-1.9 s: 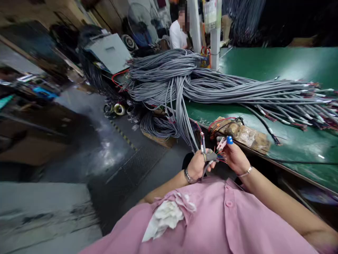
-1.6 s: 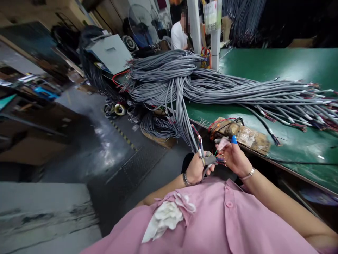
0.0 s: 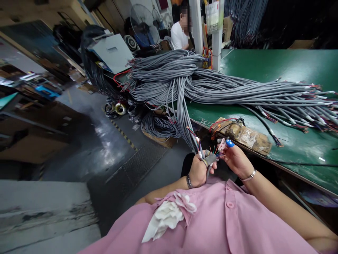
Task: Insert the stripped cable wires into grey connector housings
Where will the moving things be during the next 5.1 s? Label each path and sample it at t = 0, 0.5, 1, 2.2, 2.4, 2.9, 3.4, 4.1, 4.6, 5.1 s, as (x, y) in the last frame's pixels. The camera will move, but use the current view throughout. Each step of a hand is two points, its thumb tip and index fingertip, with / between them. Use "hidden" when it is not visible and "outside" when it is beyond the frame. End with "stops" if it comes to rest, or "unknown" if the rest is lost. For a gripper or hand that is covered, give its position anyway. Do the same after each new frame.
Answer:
bunch of grey cables with stripped coloured wires: (201, 152) (202, 151) (201, 153) (201, 152) (201, 150) (204, 151) (212, 162) (211, 160) (202, 154) (200, 152)
left hand: (215, 155)/(213, 162) (215, 153)/(214, 160) (215, 157)/(213, 164) (215, 155)/(215, 160) (215, 153)/(216, 159) (217, 156)/(216, 162) (224, 170)/(220, 172) (223, 169)/(220, 173) (215, 157)/(215, 164) (214, 156)/(213, 162)
right hand: (228, 141)/(223, 145) (230, 140)/(222, 145) (233, 142)/(222, 148) (229, 139)/(221, 146) (227, 140)/(224, 146) (231, 139)/(223, 143) (218, 161)/(219, 162) (217, 163)/(219, 163) (219, 158)/(220, 160) (234, 139)/(224, 147)

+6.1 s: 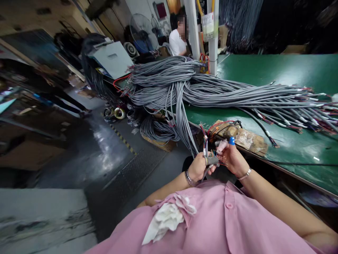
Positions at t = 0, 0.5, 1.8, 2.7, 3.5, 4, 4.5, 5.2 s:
bunch of grey cables with stripped coloured wires: (205, 150) (202, 151) (202, 152) (202, 154) (203, 159) (203, 160) (199, 154) (203, 154)
left hand: (218, 157)/(215, 164) (216, 156)/(215, 162) (216, 156)/(215, 162) (216, 158)/(214, 165) (216, 160)/(214, 167) (217, 164)/(214, 169) (212, 157)/(212, 162) (216, 158)/(215, 163)
right hand: (231, 139)/(222, 147) (226, 143)/(221, 149) (225, 144)/(221, 149) (228, 141)/(220, 147) (216, 158)/(220, 161) (215, 160)/(216, 162) (231, 145)/(223, 151) (229, 141)/(222, 146)

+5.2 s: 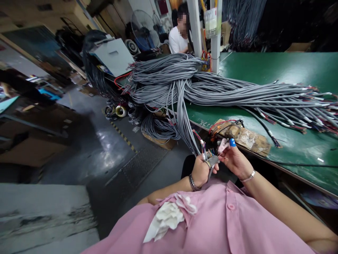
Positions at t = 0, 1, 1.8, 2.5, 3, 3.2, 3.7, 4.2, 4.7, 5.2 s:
right hand: (231, 140)/(223, 146) (232, 141)/(223, 147) (221, 160)/(220, 158) (217, 158)/(218, 161) (228, 144)/(222, 150) (229, 141)/(221, 149) (232, 139)/(223, 146) (228, 142)/(222, 149) (226, 142)/(223, 144) (227, 142)/(223, 147)

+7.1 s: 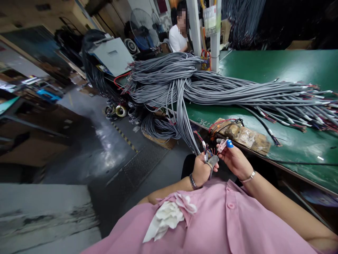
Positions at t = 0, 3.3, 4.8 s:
bunch of grey cables with stripped coloured wires: (205, 153) (211, 165) (193, 156)
left hand: (217, 156)/(217, 161) (224, 170)/(226, 165) (203, 158)/(201, 167)
right hand: (229, 141)/(221, 144) (201, 176)/(202, 176) (213, 161)/(211, 163)

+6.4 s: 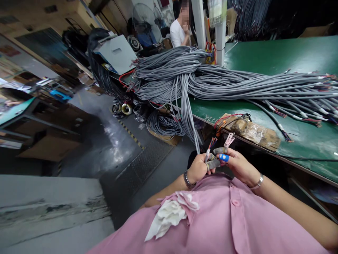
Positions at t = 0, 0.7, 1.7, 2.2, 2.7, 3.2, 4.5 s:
bunch of grey cables with stripped coloured wires: (207, 155) (204, 152) (212, 146) stops
left hand: (221, 162)/(216, 168) (217, 158)/(215, 166) (226, 154)/(222, 159) (224, 154)/(221, 159) (225, 152)/(222, 157) stops
right hand: (220, 156)/(216, 154) (223, 155)/(219, 154) (236, 135)/(227, 141) (234, 137)/(229, 142) (236, 136)/(228, 142) (238, 134)/(227, 140) (237, 134)/(227, 137)

